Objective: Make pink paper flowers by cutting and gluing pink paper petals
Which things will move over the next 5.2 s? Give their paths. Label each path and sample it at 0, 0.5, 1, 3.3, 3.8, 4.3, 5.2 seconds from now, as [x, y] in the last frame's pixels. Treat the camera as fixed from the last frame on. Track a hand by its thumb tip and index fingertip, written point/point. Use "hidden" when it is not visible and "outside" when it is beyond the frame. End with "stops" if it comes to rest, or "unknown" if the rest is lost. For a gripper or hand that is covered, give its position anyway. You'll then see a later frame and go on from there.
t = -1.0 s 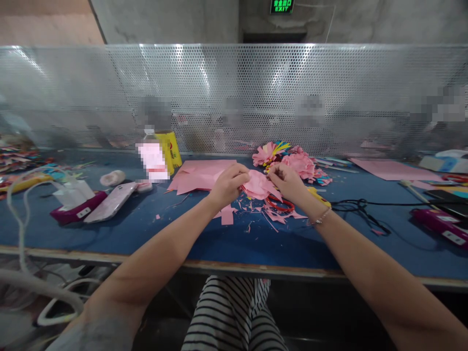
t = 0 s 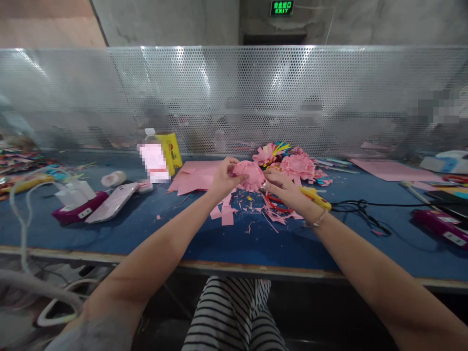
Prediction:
pink paper flower with ribbon tails: [250, 175] [245, 184] [246, 189] [240, 193] stops
yellow glue gun: [315, 197] [315, 197] [315, 197] [315, 197] [316, 196] [317, 196] [334, 196]
red and yellow scissors: [272, 200] [272, 200] [272, 200] [272, 200] [272, 200] [272, 200] [275, 179]
left hand: [247, 176]/[240, 167] [242, 178]/[240, 171] [245, 182]/[243, 176] unknown
right hand: [263, 184]/[261, 188] [257, 192]/[264, 200] [255, 207]/[259, 209] unknown

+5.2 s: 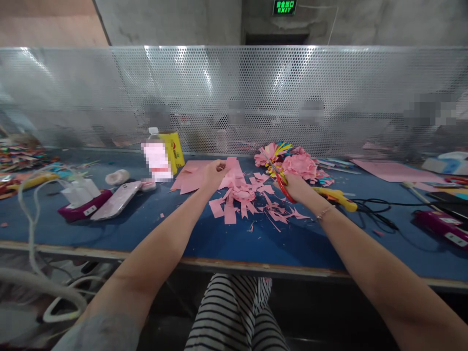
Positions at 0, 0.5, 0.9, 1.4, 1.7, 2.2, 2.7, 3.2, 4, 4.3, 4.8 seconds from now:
red and yellow scissors: [279, 178] [275, 176] [272, 179] [267, 182] [264, 184] stops
pink paper strip: [233, 167] [234, 165] [235, 164] [236, 162] [241, 166] stops
left hand: [229, 168]/[229, 167] [235, 166]/[231, 167] [242, 171]/[235, 171] [242, 172]/[237, 172] [248, 176]/[244, 175] [247, 175]/[242, 175] [247, 174]/[241, 174] [242, 168]/[237, 171] [245, 171]/[239, 175] [245, 172]/[240, 175] [241, 168]/[237, 172]
right hand: [276, 183]/[280, 186] [270, 181]/[277, 181] [265, 185]/[273, 186] [261, 192]/[268, 189] [260, 192]/[266, 190] [258, 192]/[265, 193] [258, 191]/[266, 194] [257, 192]/[265, 195] [256, 194]/[266, 198] stops

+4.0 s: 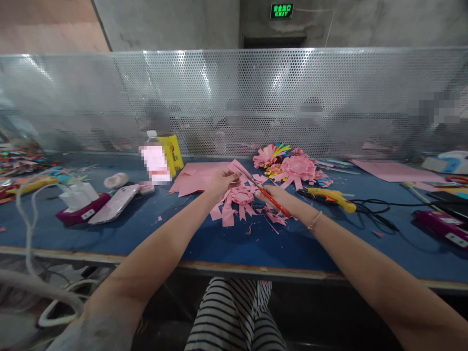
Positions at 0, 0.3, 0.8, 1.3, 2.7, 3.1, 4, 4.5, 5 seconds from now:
right hand: [254, 196]/[265, 200] [256, 193]/[265, 199] [252, 193]/[263, 198] [254, 193]/[265, 200] [252, 194]/[264, 200] [254, 192]/[260, 198] [259, 185]/[267, 188] [257, 192]/[263, 190] [257, 191]/[263, 192]

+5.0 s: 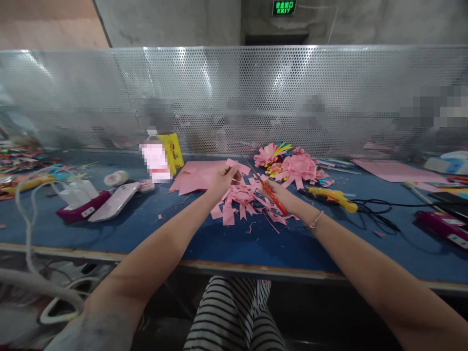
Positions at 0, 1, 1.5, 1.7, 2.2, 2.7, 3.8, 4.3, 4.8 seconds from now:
red and yellow scissors: [265, 185] [272, 174] [275, 168] [276, 169] [278, 168] [273, 172] [266, 173] [270, 172] [266, 183]
pink paper strip: [238, 167] [259, 188] [261, 187] [261, 187] [262, 186] [259, 187] [256, 183] [257, 184] [237, 162]
left hand: [238, 165]/[238, 173] [256, 194]/[255, 196] [253, 193]/[255, 194] [253, 195]/[256, 196] [255, 193]/[257, 194] [256, 192]/[254, 195] [254, 187]/[252, 188] [255, 189]/[253, 189] [238, 166]/[237, 169]
right hand: [258, 190]/[264, 191] [261, 186]/[268, 179] [262, 182]/[270, 177] [263, 181]/[271, 175] [264, 180]/[273, 174] [260, 185]/[269, 177] [257, 184]/[264, 187] [260, 180]/[269, 182] [257, 188]/[264, 189]

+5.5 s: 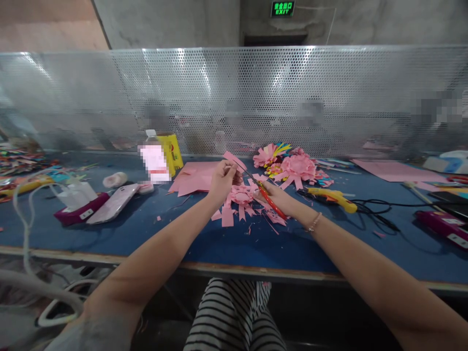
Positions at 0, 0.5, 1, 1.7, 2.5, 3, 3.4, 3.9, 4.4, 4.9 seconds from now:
red and yellow scissors: [260, 186] [273, 173] [276, 171] [278, 169] [265, 178] [262, 182] [261, 183] [261, 183] [261, 183] [262, 188]
pink paper strip: [235, 162] [258, 185] [261, 184] [263, 182] [250, 177] [236, 166] [237, 166] [237, 167] [236, 164] [235, 162]
left hand: [237, 166]/[235, 168] [257, 189]/[253, 190] [255, 200]/[257, 191] [251, 199]/[253, 193] [249, 178]/[245, 180] [239, 169]/[238, 170] [240, 169]/[240, 169] [240, 169]/[240, 169] [239, 166]/[238, 168] [232, 163]/[229, 165]
right hand: [254, 195]/[259, 193] [258, 186]/[268, 180] [261, 182]/[271, 177] [263, 181]/[273, 176] [258, 190]/[269, 184] [256, 193]/[266, 189] [255, 193]/[262, 190] [256, 192]/[265, 191] [256, 191]/[267, 192] [254, 196]/[263, 195]

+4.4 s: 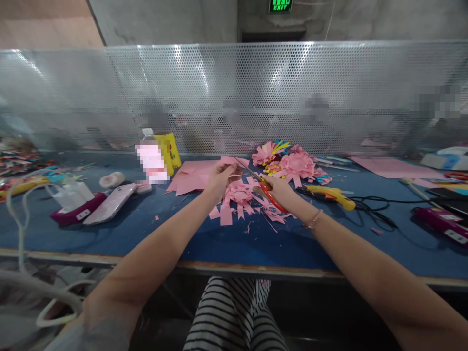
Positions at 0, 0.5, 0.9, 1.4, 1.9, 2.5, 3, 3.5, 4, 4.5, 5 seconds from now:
red and yellow scissors: [260, 180] [261, 185] [266, 186] [261, 189] [260, 190] [260, 190] [260, 190] [259, 190] [260, 191] stops
left hand: [237, 163]/[237, 166] [230, 160]/[227, 163] [231, 165]/[229, 168] [229, 166]/[232, 171] [231, 168]/[231, 171] [231, 168]/[233, 172] [231, 167]/[232, 172] [227, 162]/[225, 170] stops
right hand: [255, 189]/[266, 190] [253, 194]/[262, 193] [257, 192]/[269, 193] [257, 196]/[267, 200] [256, 197]/[267, 200] [256, 197]/[268, 199] [257, 197]/[269, 200] [257, 198]/[271, 200] [255, 201]/[269, 202] [256, 200]/[269, 201] [261, 203]/[266, 198]

